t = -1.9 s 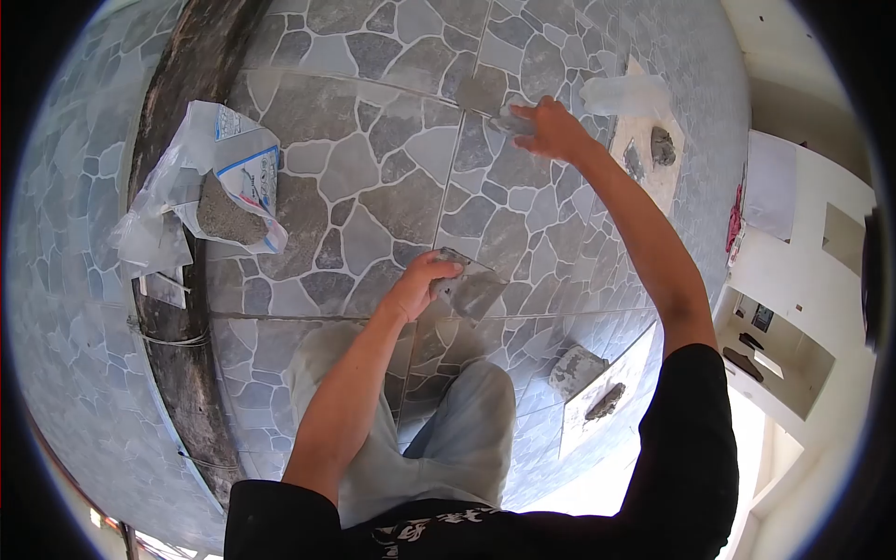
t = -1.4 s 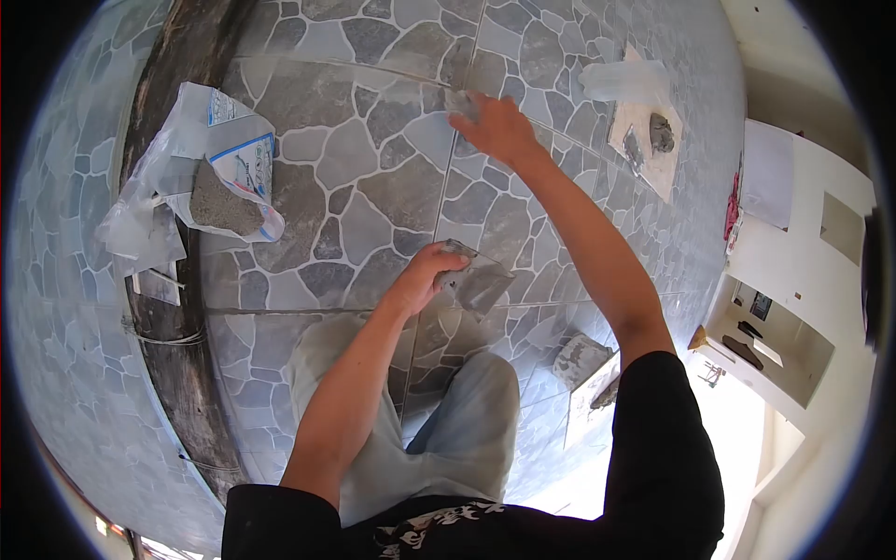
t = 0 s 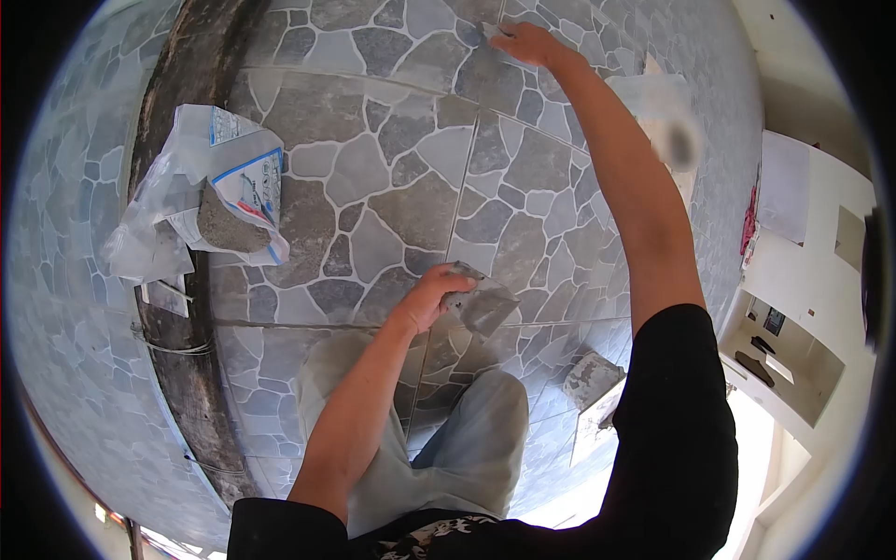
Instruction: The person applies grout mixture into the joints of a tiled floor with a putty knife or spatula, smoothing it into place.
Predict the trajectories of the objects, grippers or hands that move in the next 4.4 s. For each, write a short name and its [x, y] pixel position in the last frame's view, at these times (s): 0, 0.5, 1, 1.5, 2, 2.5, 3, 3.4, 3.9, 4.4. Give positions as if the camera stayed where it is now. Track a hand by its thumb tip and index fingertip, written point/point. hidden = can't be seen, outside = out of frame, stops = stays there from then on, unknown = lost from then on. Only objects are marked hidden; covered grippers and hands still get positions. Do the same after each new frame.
small grout-covered rubber spreader: [493, 32] [449, 89] [333, 82] [538, 101] [536, 125] [532, 124] [512, 159] [489, 108] [491, 52] [409, 94]
right hand: [489, 46]/[495, 29] [424, 113]/[459, 87] [364, 92]/[351, 59] [532, 118]/[542, 90] [516, 146]/[541, 130] [547, 155]/[535, 118] [519, 164]/[535, 148] [489, 112]/[490, 133] [484, 71]/[502, 48] [437, 120]/[422, 84]

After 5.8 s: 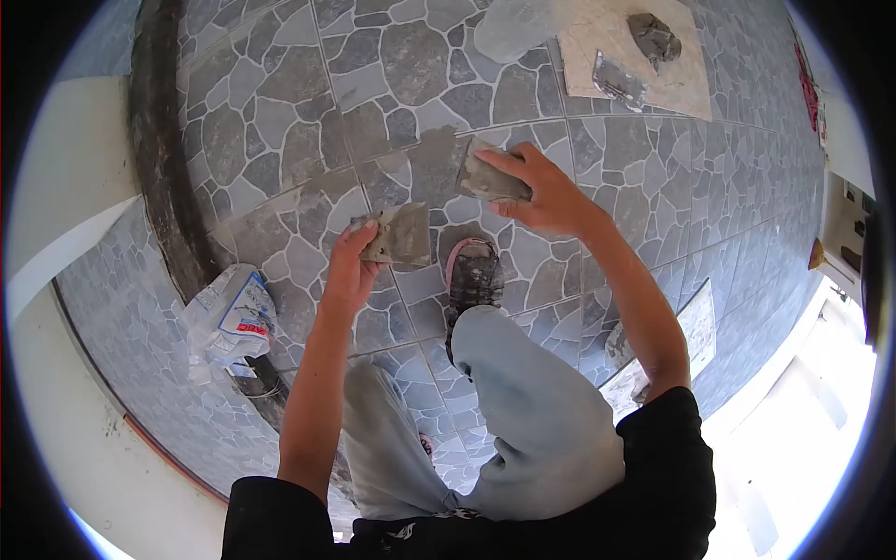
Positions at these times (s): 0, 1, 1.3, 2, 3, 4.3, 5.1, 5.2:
small grout-covered rubber spreader: [493, 172] [543, 153] [573, 112] [545, 119] [472, 179] [413, 140] [535, 128] [574, 127]
wide putty scraper loaded with grout: [396, 235] [387, 125] [361, 111] [306, 118] [289, 129] [301, 126] [243, 142] [247, 140]
left hand: [370, 226]/[382, 220] [341, 120]/[362, 109] [299, 111]/[318, 101] [261, 126]/[277, 112] [249, 132]/[260, 124] [255, 133]/[268, 123] [209, 160]/[221, 144] [211, 159]/[222, 139]
right hand: [496, 209]/[486, 155] [535, 162]/[561, 139] [557, 118]/[581, 125] [525, 144]/[553, 118] [465, 191]/[487, 155] [414, 178]/[429, 133] [558, 151]/[529, 119] [588, 150]/[574, 114]

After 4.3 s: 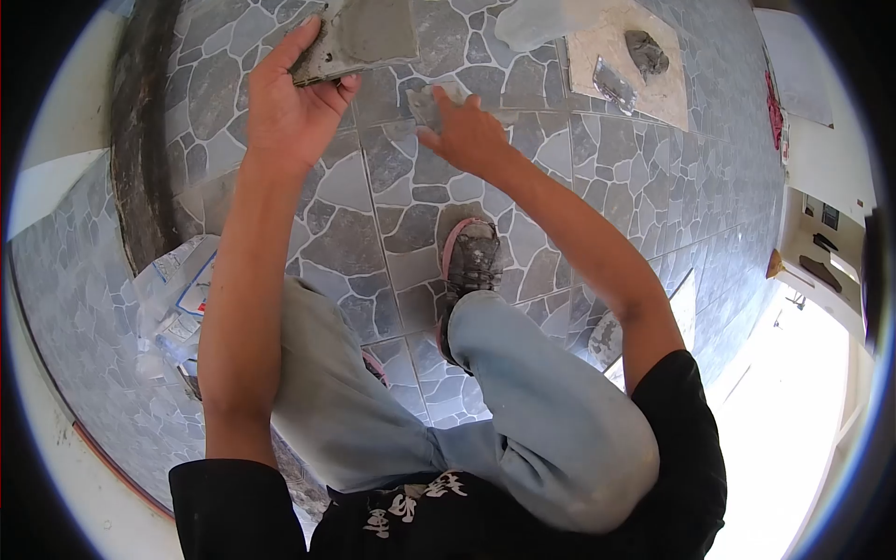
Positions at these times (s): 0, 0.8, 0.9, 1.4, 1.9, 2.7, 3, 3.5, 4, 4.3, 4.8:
small grout-covered rubber spreader: [434, 104] [545, 113] [580, 118] [601, 122] [593, 111] [672, 109] [670, 96] [673, 58] [629, 141] [587, 115] [631, 134]
wide putty scraper loaded with grout: [360, 34] [280, 40] [288, 36] [268, 2] [327, 13] [166, 116] [130, 205] [42, 187] hidden hidden [32, 214]
left hand: [304, 28]/[321, 23] [233, 50]/[253, 35] [239, 46]/[261, 28] [228, 19]/outside [276, 18]/[299, 1] [132, 134]/[147, 113] [95, 226]/[104, 200] unknown
right hand: [432, 141]/[449, 100] [566, 137]/[539, 105] [593, 139]/[579, 107] [592, 140]/[604, 120] [583, 122]/[593, 126] [679, 99]/[666, 102] [673, 88]/[660, 89] [675, 58]/[667, 61] [630, 148]/[637, 137] [586, 125]/[597, 132] [635, 144]/[642, 128]

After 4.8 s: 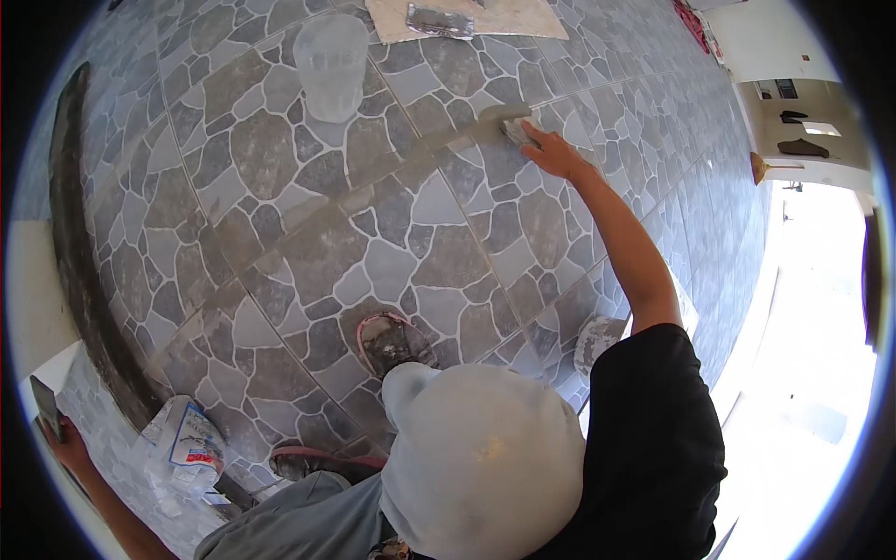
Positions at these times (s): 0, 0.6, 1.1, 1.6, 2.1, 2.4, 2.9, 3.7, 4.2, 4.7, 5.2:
small grout-covered rubber spreader: [518, 132] [420, 154] [540, 106] [560, 123] [527, 118] [568, 98] [570, 97] [589, 101] [565, 93] [385, 183] [414, 140]
wide putty scraper loaded with grout: [46, 406] [44, 400] [56, 439] hidden [49, 404] [53, 409] [59, 417] [56, 421] [51, 398] [47, 372] [80, 474]
right hand: [526, 142]/[530, 117] [420, 158]/[450, 157] [537, 119]/[542, 96] [565, 135]/[562, 114] [540, 110]/[546, 118] [567, 107]/[575, 88] [561, 90]/[576, 108] [580, 86]/[589, 104] [555, 78]/[566, 93] [359, 167]/[388, 176] [419, 166]/[408, 126]

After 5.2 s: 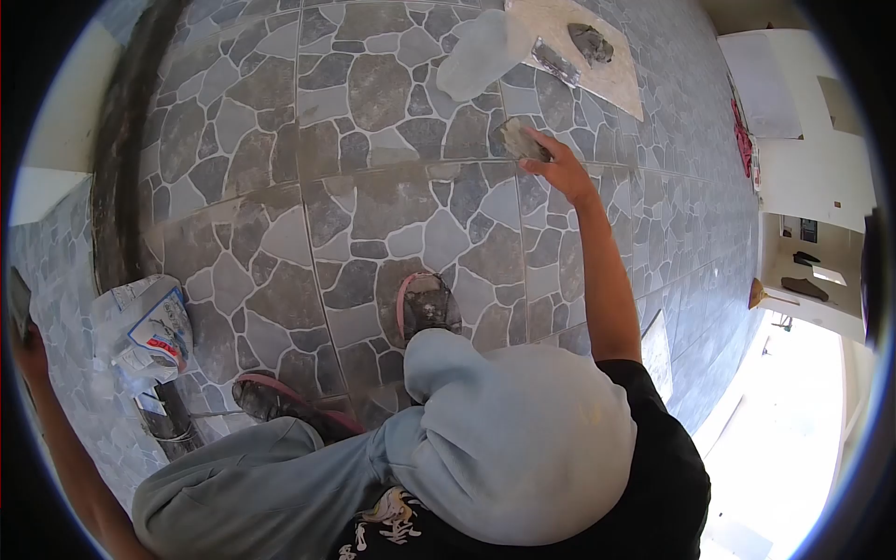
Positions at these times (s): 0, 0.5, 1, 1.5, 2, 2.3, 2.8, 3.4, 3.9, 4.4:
small grout-covered rubber spreader: [522, 141] [548, 131] [521, 172] [506, 187] [359, 191] [309, 184] [264, 184] [351, 178] [309, 182] [547, 154]
right hand: [520, 163]/[520, 129] [561, 147]/[536, 122] [533, 188]/[524, 160] [513, 196]/[520, 173] [360, 186]/[389, 195] [300, 219]/[316, 172] [277, 210]/[263, 176] [379, 198]/[351, 177] [339, 203]/[315, 181] [567, 170]/[537, 145]

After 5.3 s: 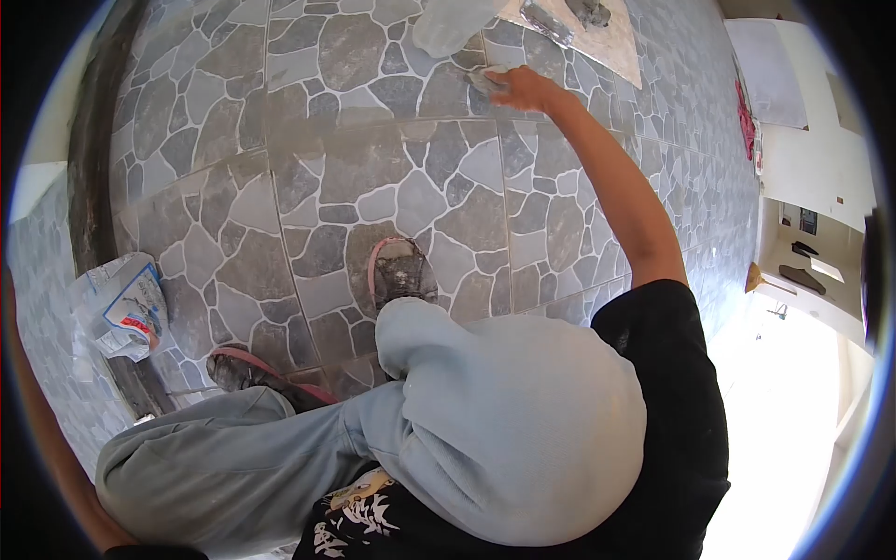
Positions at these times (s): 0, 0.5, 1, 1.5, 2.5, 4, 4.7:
small grout-covered rubber spreader: [490, 83] [494, 53] [485, 40] [433, 116] [265, 113] hidden hidden
right hand: [495, 104]/[488, 78] [516, 73]/[485, 43] [493, 54]/[485, 33] [455, 139]/[423, 104] [267, 119]/[267, 94] unknown

